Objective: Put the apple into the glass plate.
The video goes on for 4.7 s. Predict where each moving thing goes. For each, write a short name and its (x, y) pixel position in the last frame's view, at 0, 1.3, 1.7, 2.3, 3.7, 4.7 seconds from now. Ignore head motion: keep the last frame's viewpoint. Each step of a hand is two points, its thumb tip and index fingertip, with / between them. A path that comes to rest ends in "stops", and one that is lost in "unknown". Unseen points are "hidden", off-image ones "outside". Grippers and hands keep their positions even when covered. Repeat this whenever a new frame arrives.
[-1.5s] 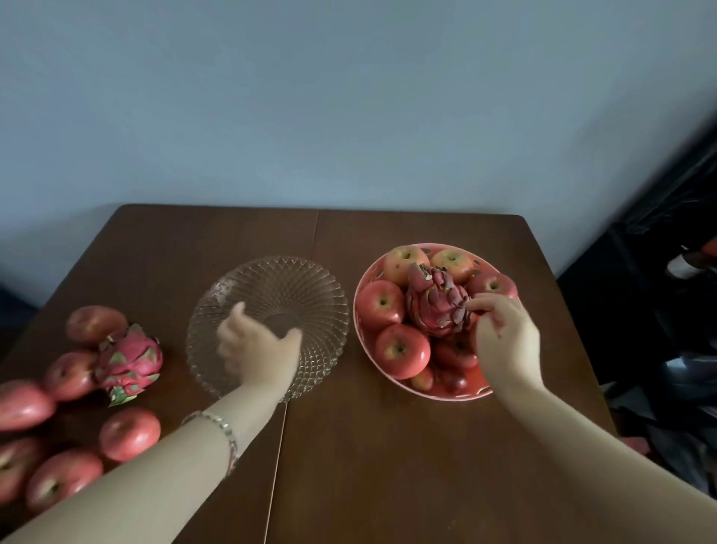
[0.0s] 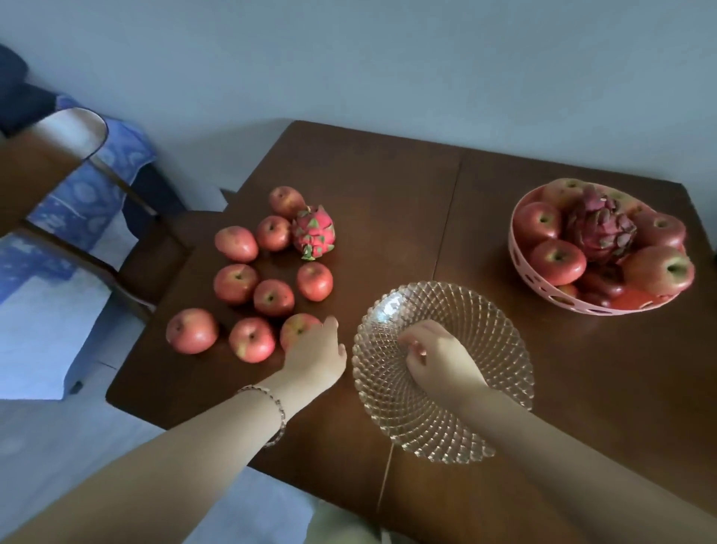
red apple with yellow top: (299, 331) (431, 369) (448, 376) (436, 368) stops
red apple: (252, 339) (402, 331) (464, 333) (447, 320) stops
red apple: (315, 280) (315, 280) (315, 280) (315, 280) (322, 280) (503, 352)
left hand: (339, 342)/(334, 326) (408, 360)/(407, 307) (460, 357)/(476, 295) (433, 360)/(424, 347) (345, 288)/(321, 254) (281, 310)/(295, 286)
right hand: (411, 347)/(397, 336) (410, 395)/(442, 337) (439, 327)/(448, 313) (440, 319)/(459, 303) (457, 323)/(478, 297) (470, 368)/(501, 336)

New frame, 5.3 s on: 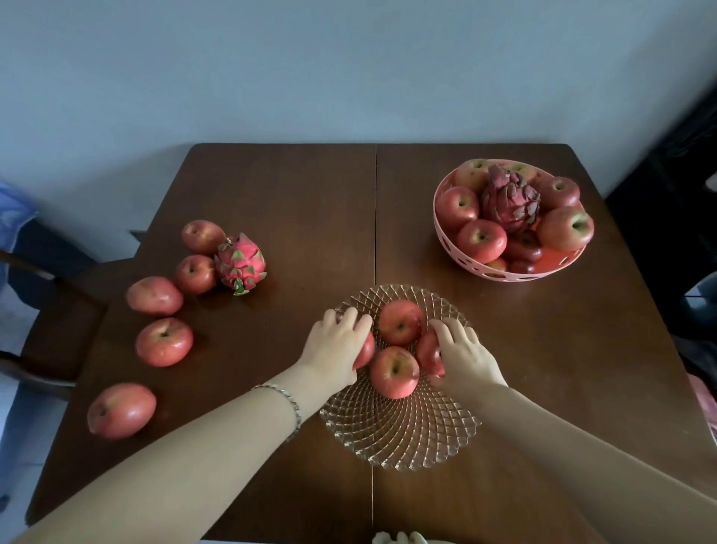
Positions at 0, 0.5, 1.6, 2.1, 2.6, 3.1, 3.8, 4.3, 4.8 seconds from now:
large red apple: (121, 409) (121, 409) (121, 399) (142, 389) (242, 311) (281, 361) (401, 394) (414, 428) (411, 429)
red apple: (164, 341) (164, 341) (164, 341) (184, 340) (320, 335) (345, 394) (367, 413) (364, 392) (366, 391)
left hand: (350, 361)/(365, 312) (366, 358)/(373, 315) (155, 405)/(121, 377) (179, 392)/(147, 361) (280, 323)/(244, 287) (312, 375)/(277, 330) (407, 432)/(395, 334) (384, 418)/(357, 374) (382, 416)/(377, 369)
right hand: (426, 373)/(430, 319) (433, 369)/(432, 320) (195, 363)/(162, 327) (173, 369)/(177, 318) (301, 369)/(317, 307) (355, 423)/(324, 364) (381, 389)/(389, 358) (400, 402)/(410, 412) (386, 436)/(413, 404)

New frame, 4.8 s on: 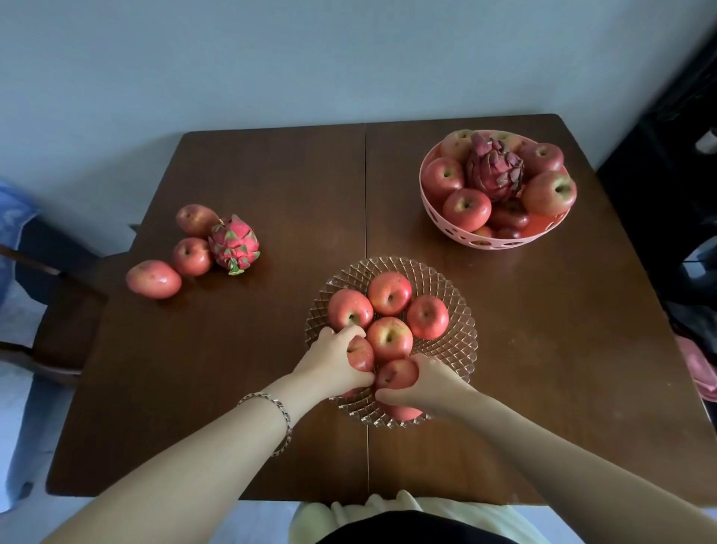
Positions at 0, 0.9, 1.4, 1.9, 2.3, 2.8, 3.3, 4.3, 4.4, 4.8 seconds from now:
red apple with yellow top: (389, 339) (389, 339) (389, 339) (389, 339) (389, 339) (389, 339) (402, 331) (395, 333) stops
red apple: (390, 293) (390, 293) (390, 293) (390, 293) (390, 293) (390, 293) (390, 293) (390, 275) (401, 285) (395, 281)
red apple: (427, 316) (427, 316) (427, 316) (427, 316) (427, 316) (427, 316) (427, 316) (427, 316) (433, 301) (432, 301)
large red apple: (400, 388) (388, 386) (389, 379) stops
red apple: (356, 356) (355, 344) (356, 340) (346, 353) stops
red apple: (154, 279) (154, 279) (154, 279) (154, 279) (161, 275) (249, 274) (455, 346) (440, 349) stops
left hand: (372, 377)/(368, 335) (374, 354)/(368, 321) (373, 347)/(365, 314) (237, 275)/(226, 251) (180, 289)/(153, 254) (276, 262)/(241, 263) (411, 320)/(412, 301) (422, 310)/(442, 267) (407, 303)/(417, 257) (405, 298)/(400, 256)
right hand: (376, 395)/(403, 368) (371, 401)/(388, 377) (365, 397)/(412, 353) (303, 289)/(304, 280) (251, 277)/(252, 272) (253, 314)/(276, 248) (431, 361)/(456, 313) (429, 339)/(452, 315) (433, 306)/(454, 278) (416, 312)/(432, 279)

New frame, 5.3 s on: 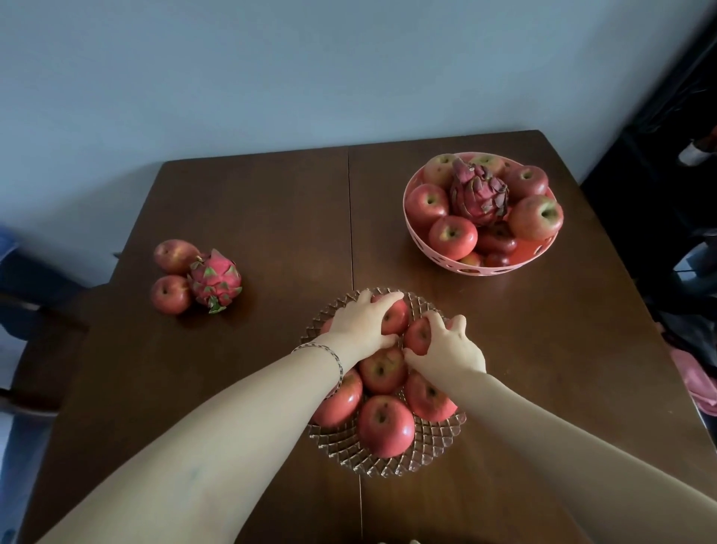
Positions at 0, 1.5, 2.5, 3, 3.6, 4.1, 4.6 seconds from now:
red apple: (171, 294) (175, 287) (308, 337) (344, 380) (375, 385) (365, 389) (358, 383)
red apple: (176, 256) (173, 241) (357, 324) (364, 333) stops
left hand: (397, 336)/(400, 291) (192, 298)/(178, 274) (334, 361)/(313, 308) (360, 402)/(348, 344) (402, 407)/(365, 363) (380, 402)/(349, 345) (244, 271)/(182, 266)
right hand: (405, 348)/(425, 315) (192, 257)/(164, 223) (362, 362)/(347, 297) (370, 367)/(358, 292) (372, 382)/(379, 391) (359, 345)/(399, 305) (277, 277)/(281, 268)

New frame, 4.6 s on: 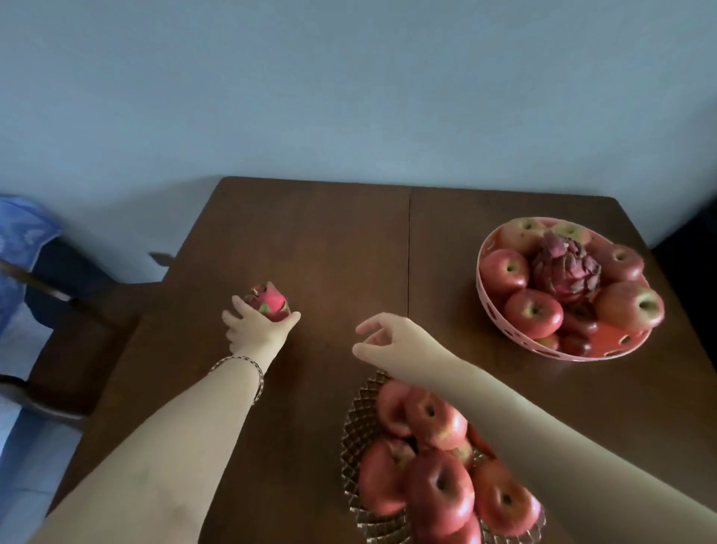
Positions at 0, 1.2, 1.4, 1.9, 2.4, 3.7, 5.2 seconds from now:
glass plate: (443, 471) (443, 471) (443, 471) (443, 471) (443, 471) (426, 447) (377, 299)
red apple: (438, 490) (454, 515) (458, 519) (448, 508) (444, 500) (431, 483) (369, 280)
pink dragon fruit with green tips: (268, 304) (496, 464) (496, 462) (496, 465) (498, 458) (503, 459) (413, 255)
left hand: (298, 313)/(235, 298) (469, 471)/(457, 398) (474, 482)/(457, 397) (466, 489)/(447, 392) (462, 477)/(422, 378) (430, 469)/(373, 399) (368, 261)/(333, 242)
right hand: (352, 342)/(352, 329) (467, 440)/(513, 411) (473, 433)/(523, 417) (484, 404)/(483, 425) (504, 399)/(509, 406) (534, 419)/(506, 418) (426, 219)/(426, 248)

